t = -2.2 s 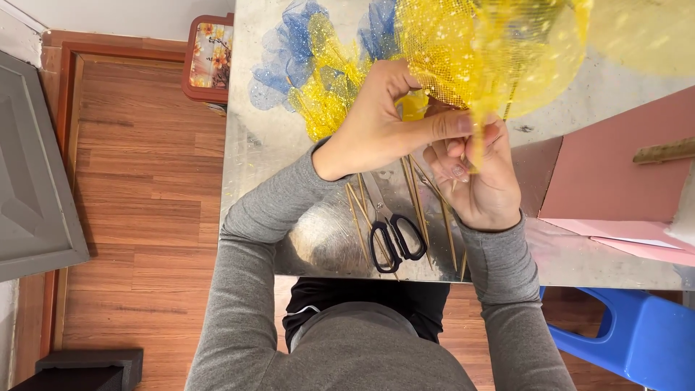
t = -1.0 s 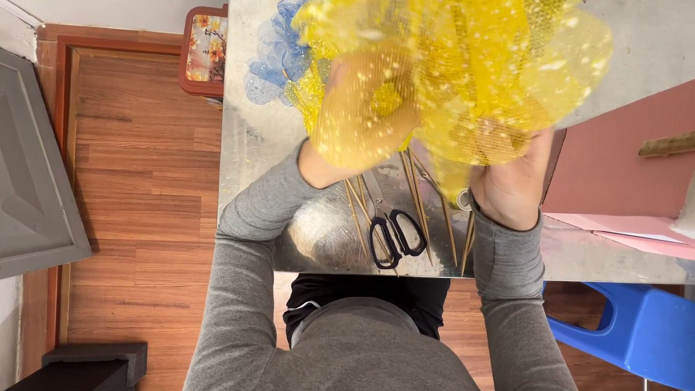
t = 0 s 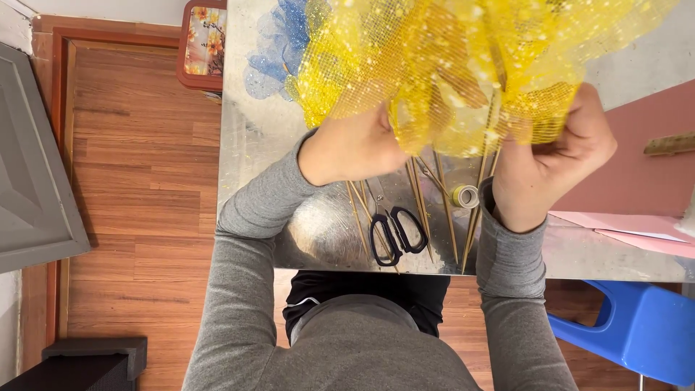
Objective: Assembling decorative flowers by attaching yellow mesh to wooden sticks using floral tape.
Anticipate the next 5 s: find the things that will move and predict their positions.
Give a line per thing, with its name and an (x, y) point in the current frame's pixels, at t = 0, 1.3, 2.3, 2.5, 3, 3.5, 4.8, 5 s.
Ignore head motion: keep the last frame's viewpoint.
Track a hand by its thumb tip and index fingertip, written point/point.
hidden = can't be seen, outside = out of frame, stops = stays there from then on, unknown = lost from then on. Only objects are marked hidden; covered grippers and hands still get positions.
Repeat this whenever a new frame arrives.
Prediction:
yellow mesh flower on a wooden stick: (483, 60) (468, 68) (449, 67) (459, 53) (483, 56) (482, 51) (516, 60) (497, 65)
yellow floral tape roll: hidden hidden hidden (405, 111) (403, 99) (402, 94) (405, 97) (396, 96)
left hand: (448, 123)/(468, 95) (462, 106)/(432, 28) (456, 116)/(462, 102) (464, 105)/(451, 82) (461, 103)/outside (448, 90)/outside (464, 102)/(439, 42) (446, 104)/(417, 24)
right hand: (517, 96)/(528, 131) (481, 111)/(503, 123) (467, 133)/(490, 117) (457, 137)/(482, 123) (459, 127)/(453, 115) (463, 126)/(461, 121) (483, 142)/(478, 146) (499, 136)/(497, 153)

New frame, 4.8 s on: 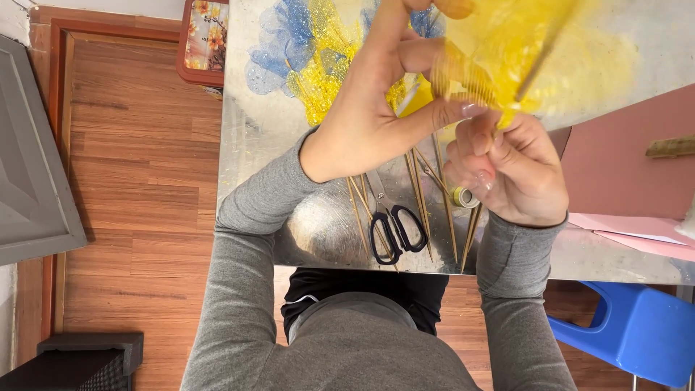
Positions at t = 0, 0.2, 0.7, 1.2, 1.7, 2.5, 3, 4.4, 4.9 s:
yellow mesh flower on a wooden stick: (527, 60) (506, 65) (520, 78) (529, 73) (534, 79) (531, 68) (543, 59) (531, 64) (510, 53)
yellow floral tape roll: (413, 96) (403, 94) (402, 105) (409, 113) (412, 112) (408, 107) (415, 112) (404, 115) (404, 102)
left hand: (473, 101)/(449, 39) (454, 103)/(426, 21) (472, 106)/(434, 19) (470, 113)/(454, 15) (465, 117)/(455, 4) (487, 111)/(434, 37) (495, 111)/(471, 15) (484, 100)/(491, 45) (471, 104)/(442, 59)
right hand: (490, 143)/(484, 146) (507, 136)/(503, 154) (504, 135)/(495, 93) (518, 111)/(522, 102) (515, 116)/(525, 97) (508, 119)/(498, 115) (515, 112)/(486, 144) (496, 121)/(475, 163) (480, 126)/(474, 135)

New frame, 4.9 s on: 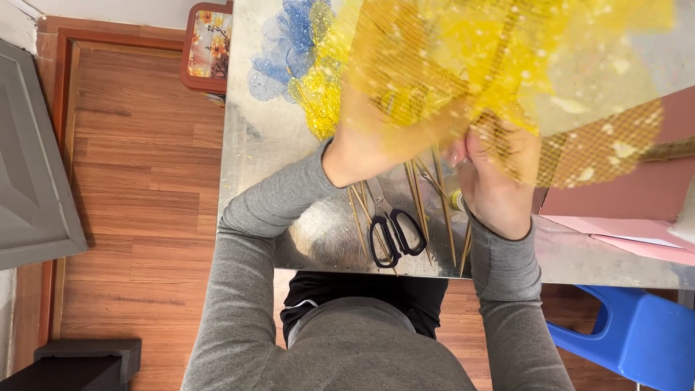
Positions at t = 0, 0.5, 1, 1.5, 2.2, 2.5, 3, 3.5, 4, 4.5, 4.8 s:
yellow mesh flower on a wooden stick: (505, 60) (509, 66) (509, 67) (507, 70) (484, 130) (441, 178) (422, 170) (411, 176) (409, 183) (401, 190) (404, 191)
yellow floral tape roll: (404, 105) (402, 106) (403, 108) (396, 116) (383, 195) (373, 228) (365, 211) (374, 211) (381, 227) hidden hidden
left hand: (468, 108)/(440, 65) (473, 116)/(412, 54) (476, 112)/(416, 60) (472, 131)/(433, 86) (439, 203)/(408, 170) (407, 222)/(388, 200) (408, 226)/(387, 193) (409, 221)/(391, 190) (408, 232)/(403, 197) (413, 233)/(396, 185) (411, 233)/(392, 179)
right hand: (478, 130)/(472, 139) (479, 136)/(465, 132) (484, 129)/(469, 141) (477, 136)/(471, 153) (455, 204)/(460, 161) (430, 222)/(425, 203) (424, 220)/(426, 226) (418, 227)/(416, 223) (420, 236)/(420, 216) (427, 240)/(421, 204) (430, 242)/(412, 244)

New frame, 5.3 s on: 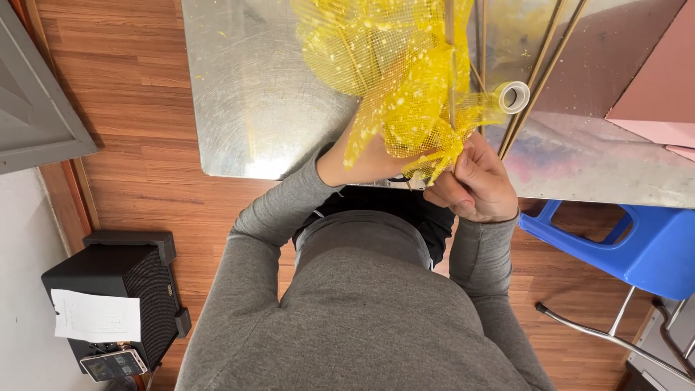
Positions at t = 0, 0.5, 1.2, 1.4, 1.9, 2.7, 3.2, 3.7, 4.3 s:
yellow mesh flower on a wooden stick: (424, 87) (451, 81) (433, 78) (431, 73) (457, 75) (465, 73) (442, 85) (458, 82) (459, 80)
yellow floral tape roll: hidden hidden hidden hidden (398, 124) (399, 153) (416, 137) (414, 148) (412, 160)
left hand: (436, 151)/(413, 62) (448, 143)/(420, 68) (447, 129)/(428, 93) (440, 128)/(430, 68) (437, 135)/(422, 63) (425, 142)/(426, 86) (405, 119)/(402, 139) (409, 124)/(382, 78) (429, 140)/(417, 140)
right hand: (461, 153)/(437, 151) (447, 139)/(444, 157) (444, 136)/(434, 150) (445, 135)/(435, 134) (443, 139)/(437, 156) (461, 138)/(447, 159) (448, 156)/(431, 170) (445, 162)/(450, 181) (454, 153)/(452, 177)

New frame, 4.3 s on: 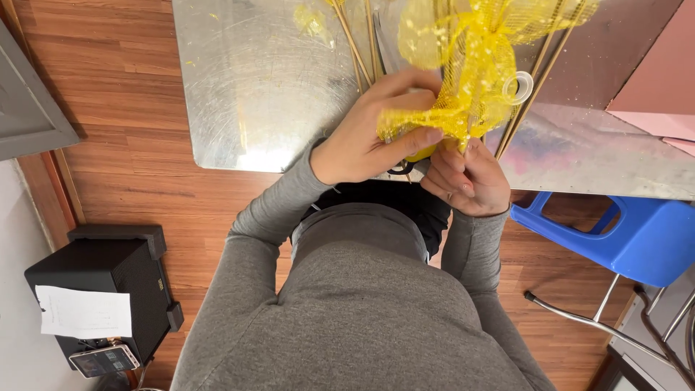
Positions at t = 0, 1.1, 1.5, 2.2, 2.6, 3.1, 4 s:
yellow mesh flower on a wooden stick: (469, 67) (469, 64) (453, 65) (447, 71) (451, 69) (451, 61) (449, 62)
yellow floral tape roll: (420, 152) (397, 127) (396, 126) (407, 143) (398, 141) (393, 129) (394, 125)
left hand: (440, 131)/(425, 131) (440, 124)/(448, 110) (435, 117)/(442, 95) (428, 122)/(444, 114) (448, 150)/(451, 121) (437, 134)/(410, 114) (445, 129)/(397, 106)
right hand: (461, 145)/(458, 169) (472, 127)/(450, 151) (463, 133)/(444, 160) (459, 136)/(441, 163) (461, 136)/(446, 157) (459, 132)/(434, 154) (450, 140)/(433, 150)

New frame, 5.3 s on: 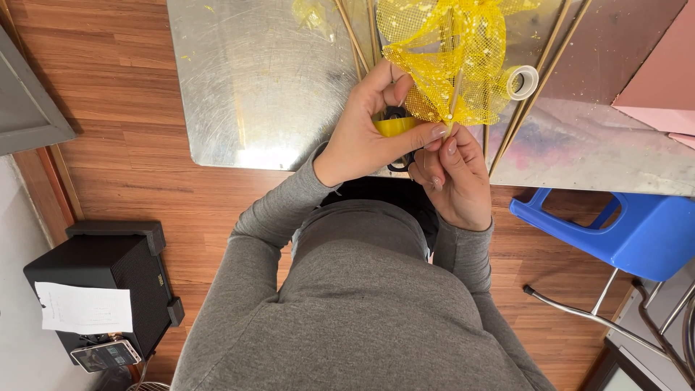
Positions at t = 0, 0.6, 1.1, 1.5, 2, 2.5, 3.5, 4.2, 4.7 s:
yellow mesh flower on a wooden stick: (451, 60) (451, 61) (444, 61) (438, 72) (438, 78) (433, 82) (486, 92) (511, 105) (506, 104)
yellow floral tape roll: (395, 126) (391, 123) (391, 124) (391, 129) (390, 129) (389, 122) (403, 133) (409, 146) (396, 140)
left hand: (442, 125)/(398, 107) (440, 126)/(391, 105) (439, 129)/(390, 114) (438, 141)/(433, 98) (442, 146)/(443, 115) (435, 150)/(439, 136) (440, 133)/(415, 98) (452, 165)/(438, 118) (441, 159)/(432, 119)
right hand: (451, 142)/(433, 151) (447, 142)/(430, 147) (457, 131)/(448, 147) (450, 144)/(433, 164) (446, 156)/(425, 172) (444, 162)/(420, 180) (450, 110)/(456, 107) (476, 144)/(474, 129) (478, 136)/(459, 102)

